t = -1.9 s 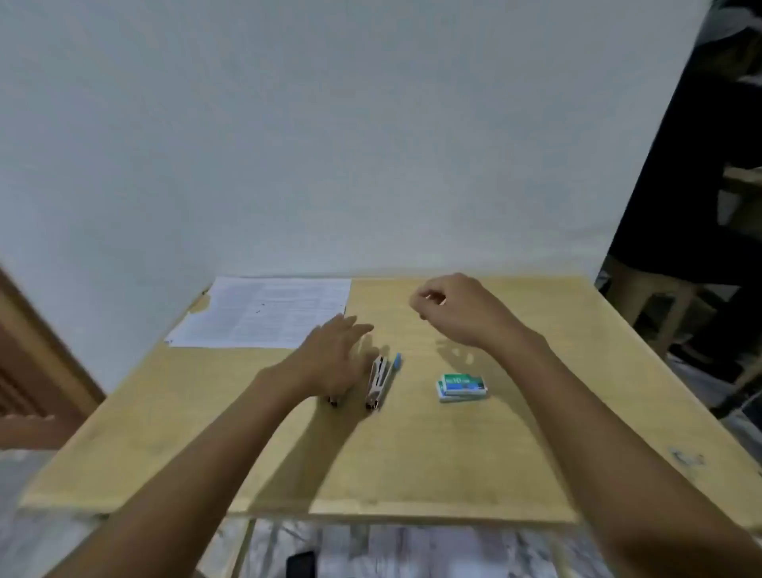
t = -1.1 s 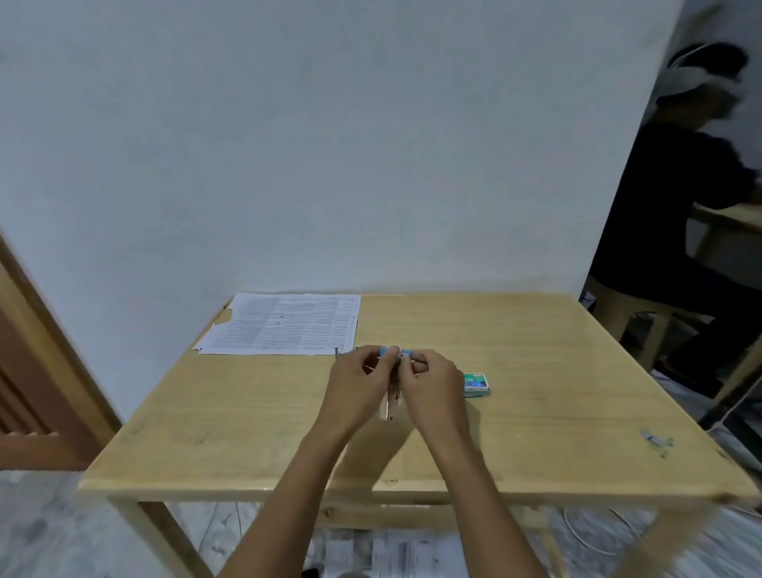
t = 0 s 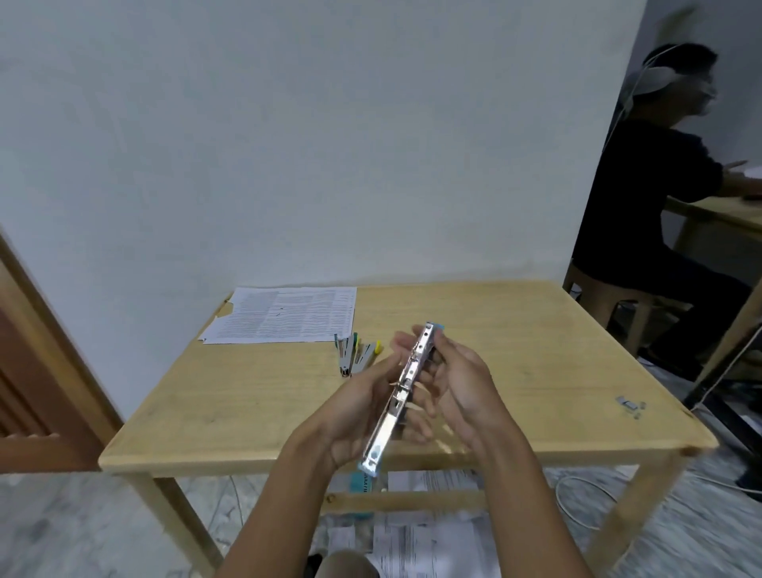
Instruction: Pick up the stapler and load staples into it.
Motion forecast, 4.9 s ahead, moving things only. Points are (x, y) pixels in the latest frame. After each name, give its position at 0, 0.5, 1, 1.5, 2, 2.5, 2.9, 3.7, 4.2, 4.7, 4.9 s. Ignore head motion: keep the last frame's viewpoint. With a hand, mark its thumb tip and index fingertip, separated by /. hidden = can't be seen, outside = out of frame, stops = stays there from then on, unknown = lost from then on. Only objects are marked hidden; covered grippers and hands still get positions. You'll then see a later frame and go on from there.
silver stapler with blue tips: (400, 397) (390, 402) (387, 398) (375, 394) (376, 398) (377, 405) (378, 409) (359, 398) (378, 380) (392, 384) (382, 382)
left hand: (408, 353)/(435, 385) (399, 346)/(414, 360) (392, 344)/(409, 366) (374, 339)/(388, 359) (382, 339)/(404, 352) (380, 352)/(394, 382) (379, 354)/(384, 393) (366, 347)/(372, 370) (376, 362)/(376, 397) (381, 371)/(380, 389) (367, 374)/(370, 377)
right hand: (431, 329)/(410, 330) (408, 342)/(403, 326) (401, 355)/(401, 355) (390, 368)/(388, 377) (384, 339)/(378, 318) (401, 343)/(383, 347) (394, 359)/(376, 385) (415, 359)/(409, 344) (416, 357)/(406, 343) (455, 358)/(454, 346) (458, 355)/(458, 344)

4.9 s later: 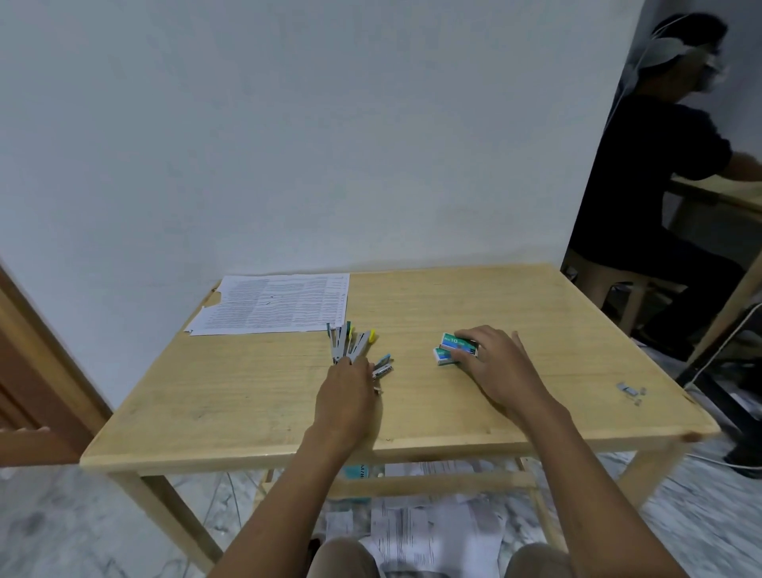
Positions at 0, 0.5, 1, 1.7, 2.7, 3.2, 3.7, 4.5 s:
silver stapler with blue tips: (377, 372) (377, 357) (343, 383) stops
green and blue staple box: (460, 344) (452, 383) (452, 381) (448, 391) stops
left hand: (361, 365)/(364, 367) (369, 348)/(363, 347) (437, 384)/(429, 367) (437, 395)/(430, 377) (432, 397)/(430, 381) stops
right hand: (455, 343)/(455, 332) (447, 386)/(444, 360) (453, 389)/(465, 380) (451, 399)/(452, 379) (429, 390)/(426, 389) (428, 377)/(429, 379) (431, 386)/(426, 385) (433, 384)/(429, 384)

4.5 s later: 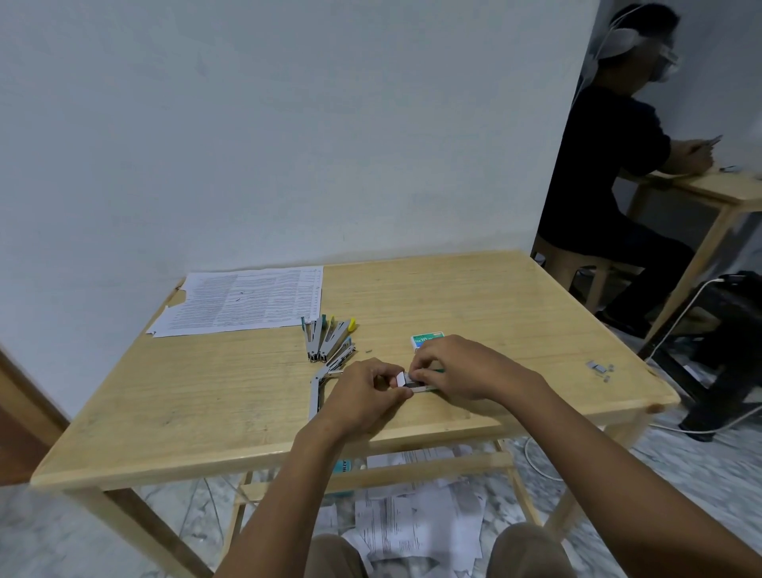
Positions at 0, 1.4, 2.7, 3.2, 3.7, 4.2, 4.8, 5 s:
silver stapler with blue tips: (320, 377) (320, 377) (340, 362) (334, 363) (307, 395) (307, 395) stops
small strip of staples: hidden hidden hidden (407, 352) (386, 352) (336, 329) (316, 342) (317, 339)
left hand: (409, 384)/(408, 367) (410, 385)/(409, 370) (358, 364)/(325, 356) (343, 360)/(336, 372) (325, 351)/(330, 370) (321, 344)/(325, 369) (306, 349)/(321, 369) (308, 345)/(322, 365)
right hand: (412, 373)/(408, 373) (416, 385)/(419, 383) (431, 342)/(427, 341) (413, 344)/(406, 351) (389, 344)/(382, 348) (342, 321)/(335, 325) (317, 337)/(315, 343) (321, 335)/(319, 339)

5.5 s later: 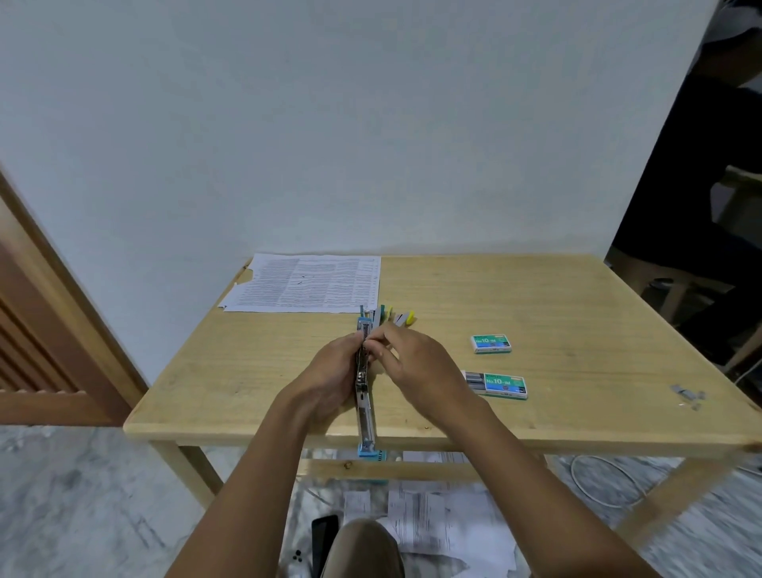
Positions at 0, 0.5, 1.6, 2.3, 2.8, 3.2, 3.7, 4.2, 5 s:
right hand: (370, 340)/(369, 344) (366, 359)/(363, 359) (371, 341)/(363, 336) (364, 346)/(357, 342) (367, 345)/(361, 346) (378, 369)/(364, 366) (385, 357)/(375, 342) (384, 357)/(375, 343) (367, 360)/(368, 341)

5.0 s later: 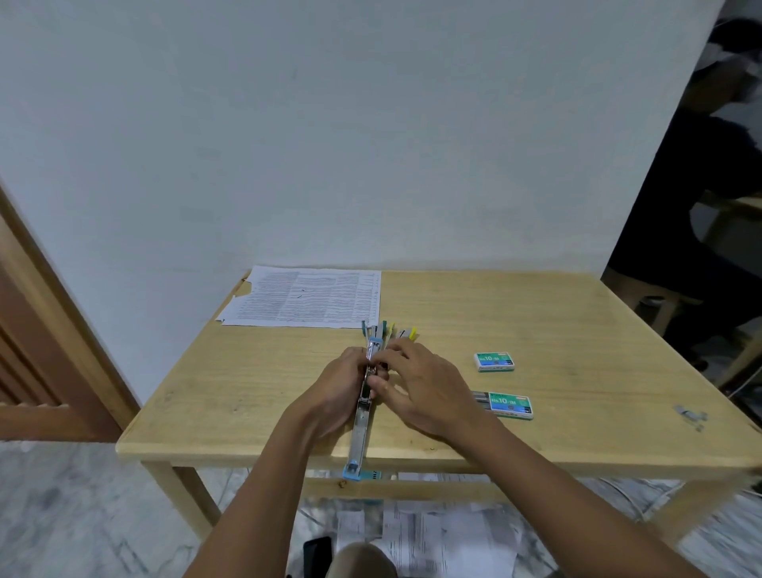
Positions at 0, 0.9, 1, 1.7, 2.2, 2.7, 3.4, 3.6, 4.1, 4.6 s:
left hand: (372, 354)/(388, 370) (376, 357)/(390, 372) (374, 352)/(390, 374) (373, 353)/(391, 371) (371, 354)/(391, 366) (371, 357)/(379, 371) (372, 354)/(385, 371) (371, 354)/(387, 369) (371, 337)/(385, 355) (377, 351)/(397, 365)
right hand: (371, 378)/(371, 357) (380, 361)/(383, 359) (380, 360)/(381, 356) (378, 368)/(375, 363) (372, 389)/(372, 389) (363, 416)/(365, 414) (374, 385)/(365, 388) (369, 396)/(364, 388) (377, 382)/(377, 376) (382, 386)/(381, 382)

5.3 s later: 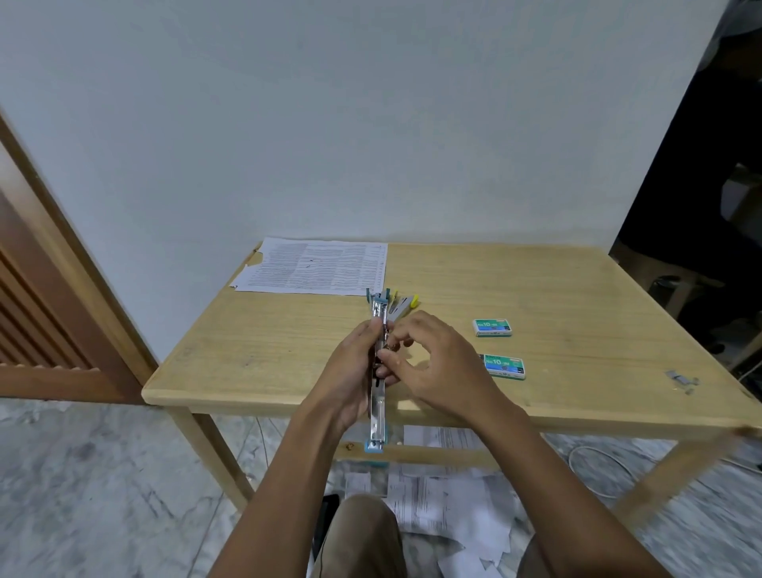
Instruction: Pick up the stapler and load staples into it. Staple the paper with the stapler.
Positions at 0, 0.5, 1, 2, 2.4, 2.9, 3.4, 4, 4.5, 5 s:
silver stapler with blue tips: (377, 372) (380, 379) (382, 388) (381, 387) (381, 389) (387, 393) (389, 392) (392, 391) (395, 366) (422, 351)
left hand: (381, 318)/(398, 333) (384, 319)/(405, 328) (389, 333)/(404, 342) (382, 336)/(402, 335) (379, 340)/(397, 348) (388, 343)/(409, 347) (391, 343)/(411, 352) (394, 339)/(402, 358) (374, 317)/(383, 313) (420, 340)/(437, 352)
right hand: (380, 352)/(389, 349) (386, 375)/(386, 345) (389, 356)/(391, 321) (392, 348)/(390, 342) (390, 346)/(386, 344) (388, 351)/(387, 351) (389, 351)/(388, 353) (399, 335)/(398, 339) (382, 422)/(382, 364) (431, 313)/(419, 292)

